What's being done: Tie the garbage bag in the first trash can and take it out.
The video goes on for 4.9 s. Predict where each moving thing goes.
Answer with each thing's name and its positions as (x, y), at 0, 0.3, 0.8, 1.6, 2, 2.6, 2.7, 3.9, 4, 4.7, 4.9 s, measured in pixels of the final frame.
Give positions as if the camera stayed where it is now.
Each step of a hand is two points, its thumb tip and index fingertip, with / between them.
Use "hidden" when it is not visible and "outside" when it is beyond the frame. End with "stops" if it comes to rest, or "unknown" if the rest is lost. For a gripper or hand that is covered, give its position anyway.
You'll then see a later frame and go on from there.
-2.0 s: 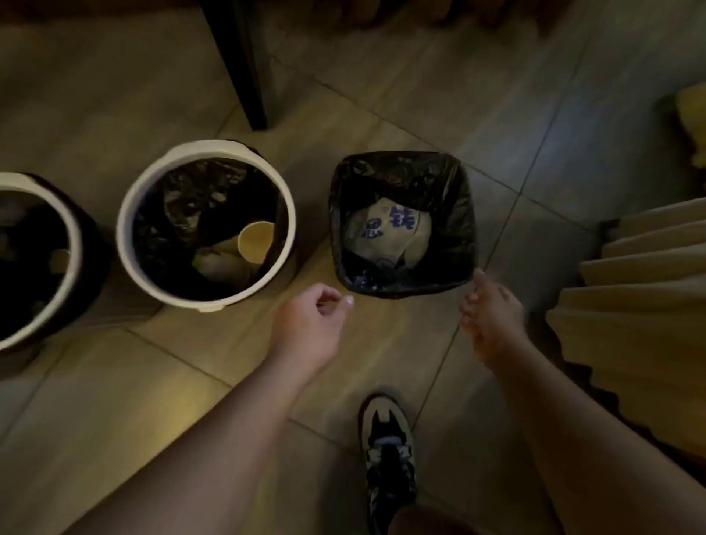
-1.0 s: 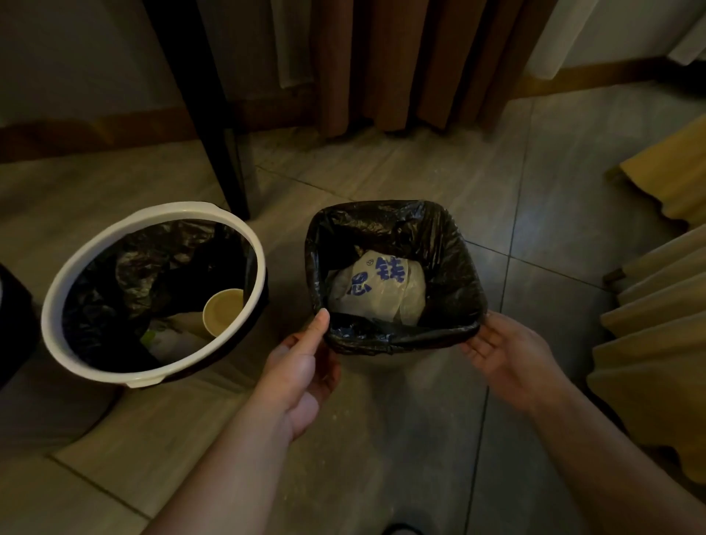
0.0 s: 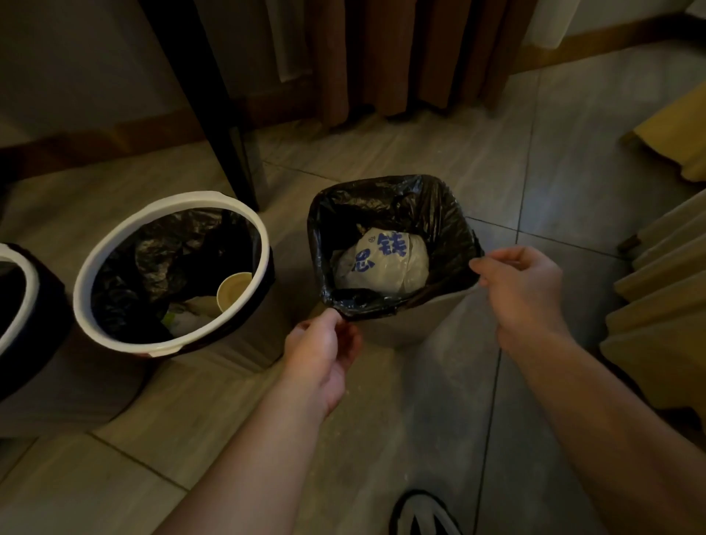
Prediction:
black garbage bag with red drawstring: (394, 248) (392, 244) (393, 246) (393, 243) (397, 242) (383, 250) (385, 253) (373, 260) (379, 266) (381, 267) (376, 256)
left hand: (345, 319)/(336, 313) (323, 304)/(326, 299) (331, 241)/(326, 262) (319, 203)/(319, 197) (306, 213)/(314, 198) (276, 204)/(280, 191) (279, 216)/(292, 205) (295, 261)/(258, 247) (291, 245)/(274, 233) (300, 243)/(291, 248) (277, 233)/(278, 242)
right hand: (476, 261)/(486, 257) (466, 267)/(472, 260) (455, 192)/(456, 203) (470, 179)/(452, 164) (486, 178)/(479, 163) (468, 175)/(467, 161) (460, 182)/(463, 161) (427, 198)/(420, 178) (429, 198)/(421, 192) (418, 206)/(421, 196) (455, 202)/(467, 185)

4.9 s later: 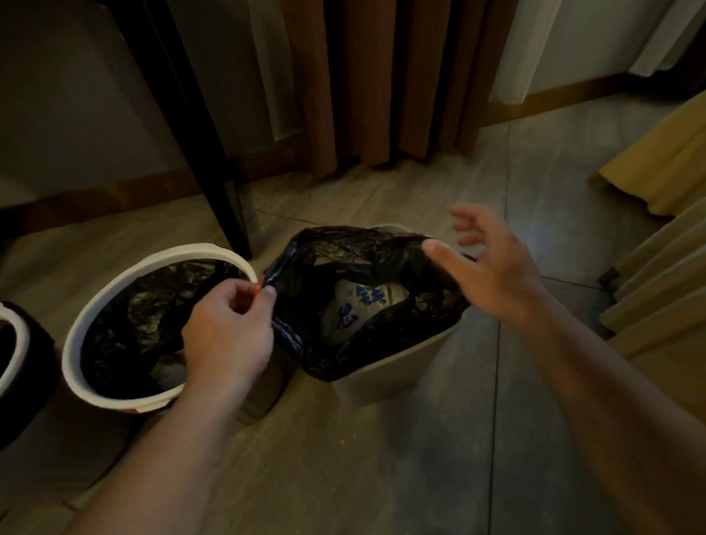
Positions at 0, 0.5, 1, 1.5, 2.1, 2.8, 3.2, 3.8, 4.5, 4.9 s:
black garbage bag with red drawstring: (362, 300) (370, 297) (384, 302) (406, 310) (381, 312) (374, 313) (359, 320) (352, 323) (372, 316) (372, 337)
left hand: (266, 283)/(267, 291) (273, 268)/(265, 267) (297, 271)/(305, 255) (316, 212)/(370, 241) (291, 165)/(352, 209) (263, 72)/(331, 138) (297, 121)/(314, 131) (300, 225)/(267, 155) (258, 182)/(277, 179) (421, 297)/(423, 258)
right hand: (430, 248)/(441, 231) (459, 280)/(469, 254) (469, 278)/(468, 273) (466, 252)/(471, 248) (383, 285)/(402, 216) (319, 280)/(325, 287) (327, 278)/(333, 309) (350, 241)/(340, 253) (478, 169)/(454, 203) (402, 204)/(377, 240)

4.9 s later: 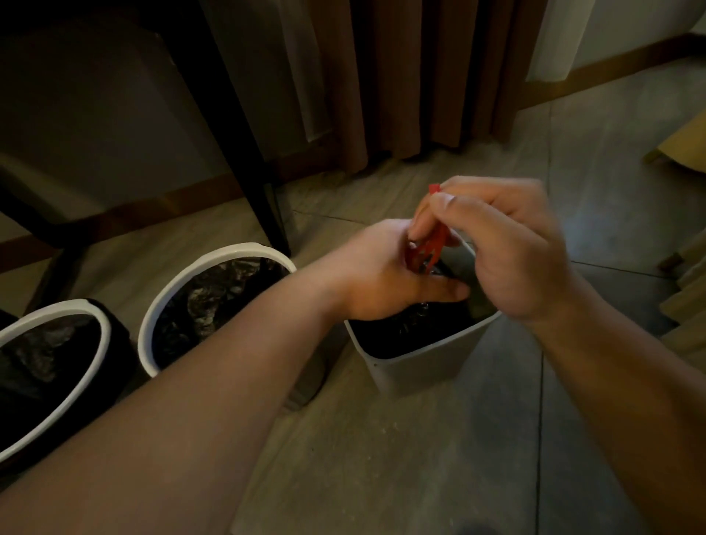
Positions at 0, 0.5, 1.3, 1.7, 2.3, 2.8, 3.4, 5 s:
black garbage bag with red drawstring: (410, 323) (405, 313) (393, 321) (393, 326) (399, 305) (400, 304) (417, 318) (624, 384)
left hand: (457, 284)/(458, 246) (403, 218)/(406, 257) (384, 255)/(392, 251) (369, 283)/(388, 271) (316, 256)/(330, 286) (261, 303)/(272, 322) (420, 273)/(430, 237) unknown
right hand: (435, 195)/(412, 230) (416, 243)/(407, 232) (383, 274)/(383, 262) (389, 261)/(374, 237) (456, 226)/(448, 206) (499, 253)/(495, 249) (410, 227)/(406, 218) (601, 331)/(569, 334)

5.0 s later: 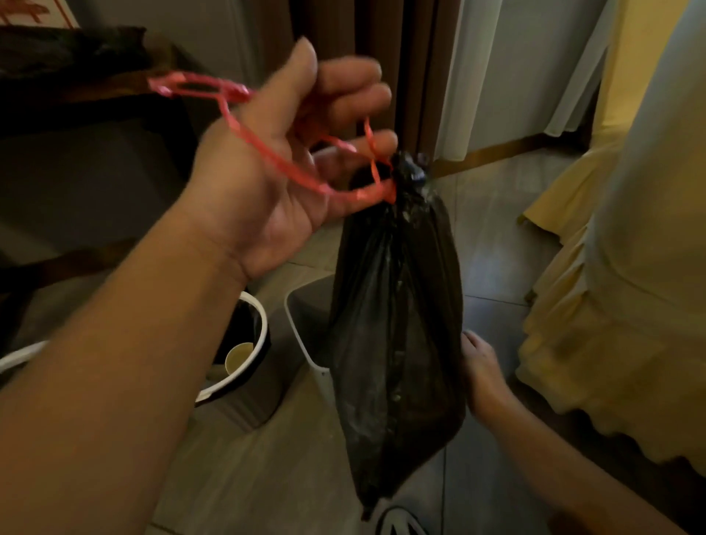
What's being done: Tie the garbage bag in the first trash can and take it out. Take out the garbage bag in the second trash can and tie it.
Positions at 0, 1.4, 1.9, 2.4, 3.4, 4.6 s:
black garbage bag with red drawstring: (397, 336) (412, 412) (363, 428) stops
white hinged trash can rim ring: (199, 347) (199, 347) (199, 347) (199, 347) (196, 358) (179, 244)
left hand: (310, 79)/(372, 101) (361, 421)/(381, 380) (263, 422)/(265, 417) (166, 402)/(173, 407) (158, 403)/(162, 407) (155, 413)/(147, 418)
right hand: (450, 336)/(436, 340) (440, 452)/(441, 441) (419, 381)/(413, 382) (202, 391)/(197, 388) (194, 417)/(186, 415) (221, 237)/(218, 211)

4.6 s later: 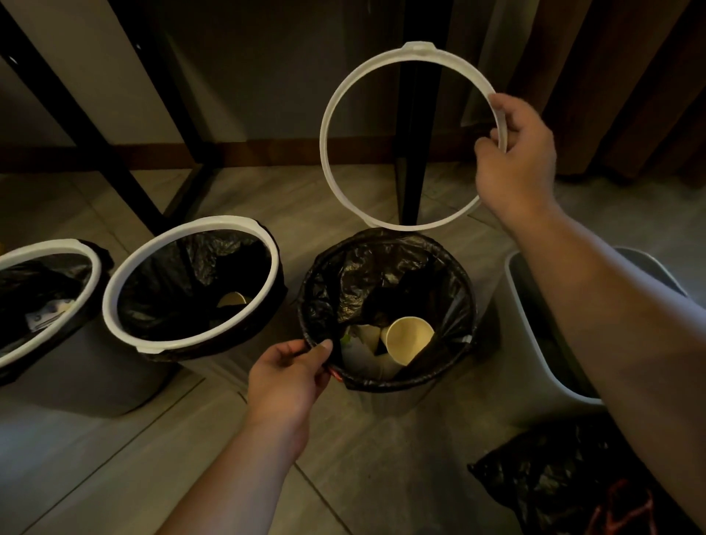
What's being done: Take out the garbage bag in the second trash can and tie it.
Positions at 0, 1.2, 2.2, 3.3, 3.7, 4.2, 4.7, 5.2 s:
left hand: (326, 344)/(315, 344) (328, 333)/(304, 319) (319, 325)/(316, 321) (281, 342)/(272, 292) (326, 375)/(296, 360) (298, 365)/(296, 369) (281, 349)/(280, 345) (275, 326)/(274, 324)
right hand: (482, 139)/(495, 95) (441, 254)/(430, 260) (411, 240)/(415, 248) (469, 248)/(475, 227) (473, 294)/(474, 286) (487, 279)/(482, 268) (503, 272)/(502, 258) (502, 259)/(494, 256)

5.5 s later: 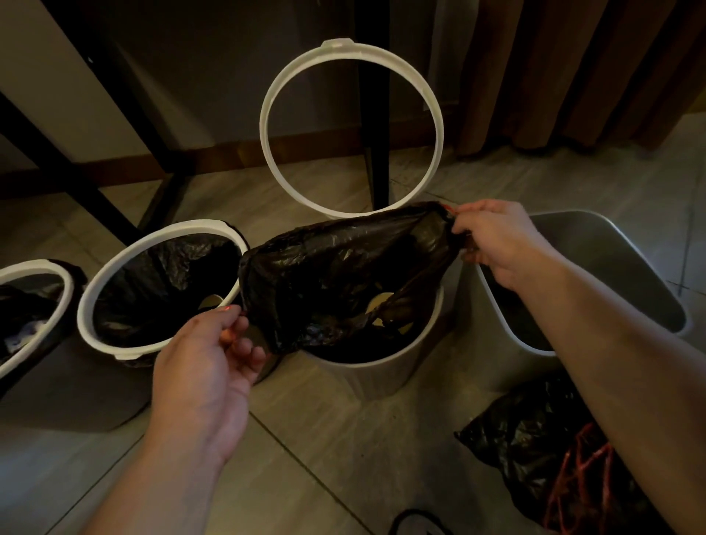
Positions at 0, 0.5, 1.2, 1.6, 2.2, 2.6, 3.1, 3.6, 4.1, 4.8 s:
black garbage bag with red drawstring: (351, 285) (366, 294) (374, 302) (352, 307) (333, 297) (336, 295) (339, 301) (345, 307) (351, 306) (353, 308)
left hand: (242, 309)/(242, 307) (264, 246)/(292, 251) (299, 140)/(333, 182) (321, 105)/(342, 161) (267, 13)/(336, 94) (293, 36)/(330, 78) (299, 39)/(322, 38) (302, 127)/(306, 107) (278, 146)/(278, 131) (261, 162)/(267, 131)
right hand: (449, 221)/(445, 211) (428, 203)/(432, 198) (383, 206)/(378, 196) (326, 277)/(329, 203) (307, 253)/(319, 229) (309, 250)/(322, 206) (326, 235)/(326, 255) (330, 234)/(329, 218) (374, 165)/(363, 172) (432, 144)/(418, 141)

